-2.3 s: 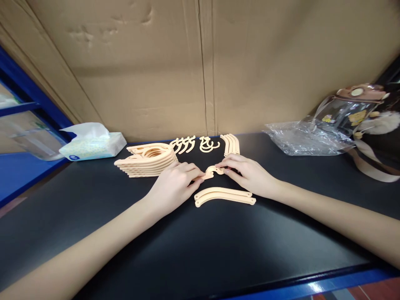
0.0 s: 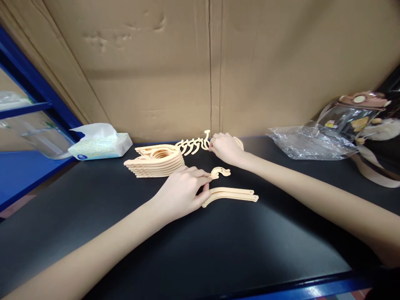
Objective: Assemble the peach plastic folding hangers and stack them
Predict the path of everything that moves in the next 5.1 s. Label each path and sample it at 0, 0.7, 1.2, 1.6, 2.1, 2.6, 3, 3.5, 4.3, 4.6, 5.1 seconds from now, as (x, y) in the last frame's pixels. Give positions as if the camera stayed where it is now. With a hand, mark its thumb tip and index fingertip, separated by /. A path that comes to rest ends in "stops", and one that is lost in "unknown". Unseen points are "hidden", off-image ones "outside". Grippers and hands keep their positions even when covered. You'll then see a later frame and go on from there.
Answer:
peach plastic hanger hook: (206, 140) (237, 174) (238, 175) (240, 177) (240, 177) (240, 179) (240, 178) (248, 162) (244, 164) (243, 164) (238, 166)
peach plastic hanger arm: (229, 196) (229, 196) (229, 196) (229, 196) (232, 196) (232, 196) (236, 198) (237, 200) (244, 196) (201, 194) (193, 184)
left hand: (207, 186)/(213, 181) (206, 182)/(212, 178) (217, 191)/(224, 190) (221, 197)/(224, 192) (219, 194)/(215, 198) (218, 197)/(212, 199) (222, 199)/(216, 200) (222, 205)/(216, 201) (225, 181)/(220, 182) (210, 162)/(213, 175) (219, 181)/(213, 192)
right hand: (211, 145)/(212, 149) (244, 178)/(247, 184) (243, 179)/(248, 184) (250, 160)/(244, 162) (246, 166)/(236, 167) (244, 168)/(235, 168) (246, 167)/(238, 167) (241, 168)/(241, 170) (239, 175)/(240, 178) (239, 178)/(241, 180) (236, 183)/(238, 186)

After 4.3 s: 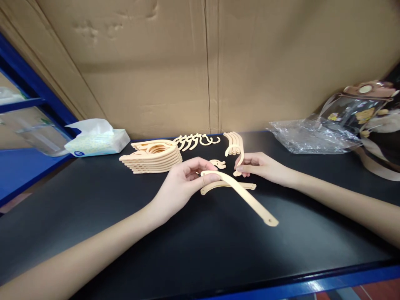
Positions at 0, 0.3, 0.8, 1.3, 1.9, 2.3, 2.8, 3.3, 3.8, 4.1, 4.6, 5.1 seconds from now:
peach plastic hanger arm: (241, 191) (196, 188) (190, 179) (197, 176) (207, 179) stops
left hand: (220, 175)/(215, 176) (204, 155)/(207, 169) (215, 175)/(209, 186) (215, 180)/(215, 187) (221, 184)/(220, 186) stops
right hand: (236, 169)/(237, 172) (235, 172)/(238, 174) (232, 178)/(234, 180) (232, 170)/(231, 159) (235, 167)/(229, 155) (233, 169)/(225, 154) (232, 171)/(228, 157) stops

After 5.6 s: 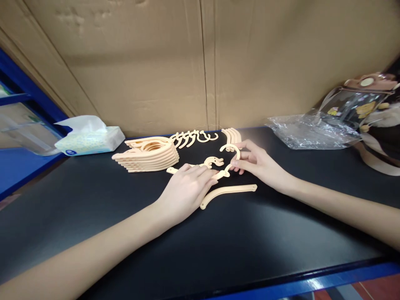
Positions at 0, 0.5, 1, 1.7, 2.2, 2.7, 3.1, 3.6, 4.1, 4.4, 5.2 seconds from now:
peach plastic hanger hook: (236, 151) (213, 142) (208, 150) (207, 154) (211, 157) (212, 156) (214, 155) (216, 155) (217, 156) (218, 159) (228, 170)
peach plastic hanger arm: (199, 178) (195, 184) (185, 194) (184, 200) (184, 203) (185, 202) (188, 200) (191, 198) (193, 198) (194, 196) (188, 189)
peach plastic hanger arm: (227, 189) (226, 189) (228, 175) (235, 178) (236, 178) (235, 185) (235, 187) (235, 188) (235, 186) (234, 187) (235, 178)
left hand: (216, 179)/(217, 177) (214, 177)/(213, 171) (211, 170)/(211, 175) (210, 169)/(212, 177) (214, 176)/(217, 179) (216, 179)/(217, 181) (216, 181)/(216, 183) (215, 180)/(216, 191) (214, 180)/(217, 189) (216, 182)/(217, 192) (218, 197)/(205, 198)
right hand: (230, 164)/(232, 151) (227, 197)/(224, 193) (238, 172)/(231, 179) (229, 182)/(223, 177) (229, 182)/(226, 179) (228, 191)/(223, 184) (229, 195)/(219, 185) (228, 194)/(219, 185) (229, 192)/(220, 185) (229, 193)/(221, 188) (224, 198)/(227, 168)

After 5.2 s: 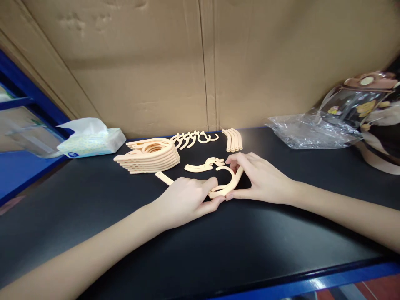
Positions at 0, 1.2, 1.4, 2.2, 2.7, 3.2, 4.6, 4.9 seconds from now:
peach plastic hanger hook: (229, 170) (222, 164) (223, 159) (234, 160) (236, 164) hidden (236, 157) (234, 157)
peach plastic hanger arm: (189, 190) (188, 190) (198, 195) (229, 183) (238, 176) (237, 175) (236, 178) (235, 180)
peach plastic hanger arm: (236, 178) (232, 161) (233, 162) (240, 155) (236, 157) (236, 157) (243, 148) (240, 148)
small peach hanger clip piece: (207, 166) (207, 166) (207, 166) (207, 166) (207, 167) (207, 168) (208, 176) (208, 180)
left hand: (219, 197)/(207, 199) (221, 191)/(208, 195) (226, 202)/(218, 195) (216, 185)/(216, 183) (219, 188)/(218, 163) (201, 177)/(204, 172) (208, 180)/(207, 187) (210, 184)/(204, 191)
right hand: (225, 199)/(228, 169) (228, 185)/(223, 174) (233, 169)/(231, 174) (247, 159)/(237, 156) (244, 157)/(234, 158) (231, 171)/(230, 168) (230, 183)/(231, 178) (230, 185)/(230, 180)

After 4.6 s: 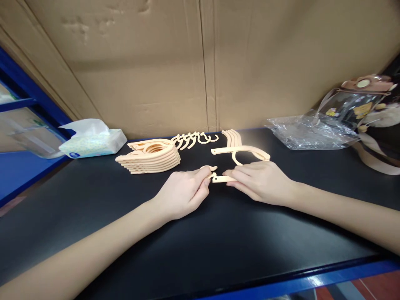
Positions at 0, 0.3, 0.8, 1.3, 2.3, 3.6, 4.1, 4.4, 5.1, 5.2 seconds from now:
peach plastic hanger hook: (236, 157) (233, 157) (231, 161) (231, 164) (231, 161) (237, 159) stops
peach plastic hanger arm: (235, 178) (234, 180) (234, 183) (234, 183) (235, 183) (241, 181) (242, 186) (242, 186) (243, 189) (243, 189)
peach plastic hanger arm: (242, 148) (239, 148) (238, 153) (237, 157) (238, 154) (243, 152) stops
small peach hanger clip piece: (208, 176) (208, 180) (209, 186) (209, 187) (210, 187) (215, 190) (221, 191) (222, 192) (222, 197) (222, 197)
left hand: (208, 180)/(207, 187) (210, 184)/(204, 191) (216, 190)/(205, 189) (214, 189)/(204, 189) (214, 188)/(204, 191) (219, 192)/(216, 189) (219, 193)/(208, 197) (219, 193)/(209, 197) (220, 201)/(210, 205) (222, 201)/(210, 206)
right hand: (230, 183)/(230, 178) (230, 184)/(229, 180) (231, 187)/(225, 182) (231, 187)/(226, 186) (231, 187)/(224, 182) (226, 187)/(229, 186) (226, 191)/(234, 192) (227, 193)/(235, 193) (225, 205)/(233, 198) (226, 206)/(234, 200)

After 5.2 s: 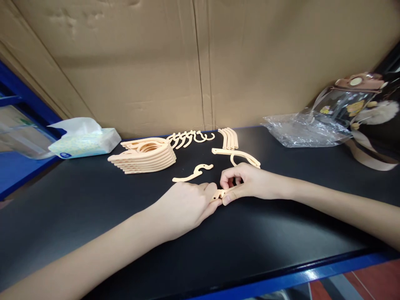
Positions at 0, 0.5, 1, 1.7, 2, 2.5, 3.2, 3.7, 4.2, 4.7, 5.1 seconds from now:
peach plastic hanger hook: (233, 159) (230, 161) (236, 157) (235, 158) (231, 160) (221, 160) (223, 160) (223, 162) (225, 165) (228, 161) (229, 160)
peach plastic hanger arm: (238, 187) (237, 186) (238, 185) (238, 187) (238, 188) (230, 181) (231, 182) (230, 180) (229, 182) (229, 181) (232, 176)
peach plastic hanger arm: (238, 152) (236, 156) (242, 152) (240, 151) (237, 154) (227, 154) (230, 152) (226, 157) (230, 157) (233, 153) (235, 154)
small peach hanger clip piece: (216, 196) (214, 192) (215, 192) (198, 174) (208, 190) (199, 178) (200, 181) (199, 180) (199, 179) (199, 179) (201, 173)
left hand: (217, 200)/(205, 205) (221, 193)/(208, 208) (219, 196)/(208, 207) (217, 176)/(198, 189) (224, 192)/(212, 203) (213, 183)/(202, 196) (208, 187)/(203, 197) (209, 182)/(202, 193) (211, 181)/(202, 192) (211, 180)/(202, 190) (203, 169)/(193, 181)
right hand: (221, 204)/(229, 198) (220, 204)/(228, 195) (221, 199)/(230, 193) (223, 206)/(230, 196) (220, 205)/(228, 195) (223, 191)/(228, 185) (226, 189)/(231, 185) (226, 185)/(224, 180) (225, 186)/(220, 183) (225, 187)/(221, 184) (226, 181)/(222, 180)

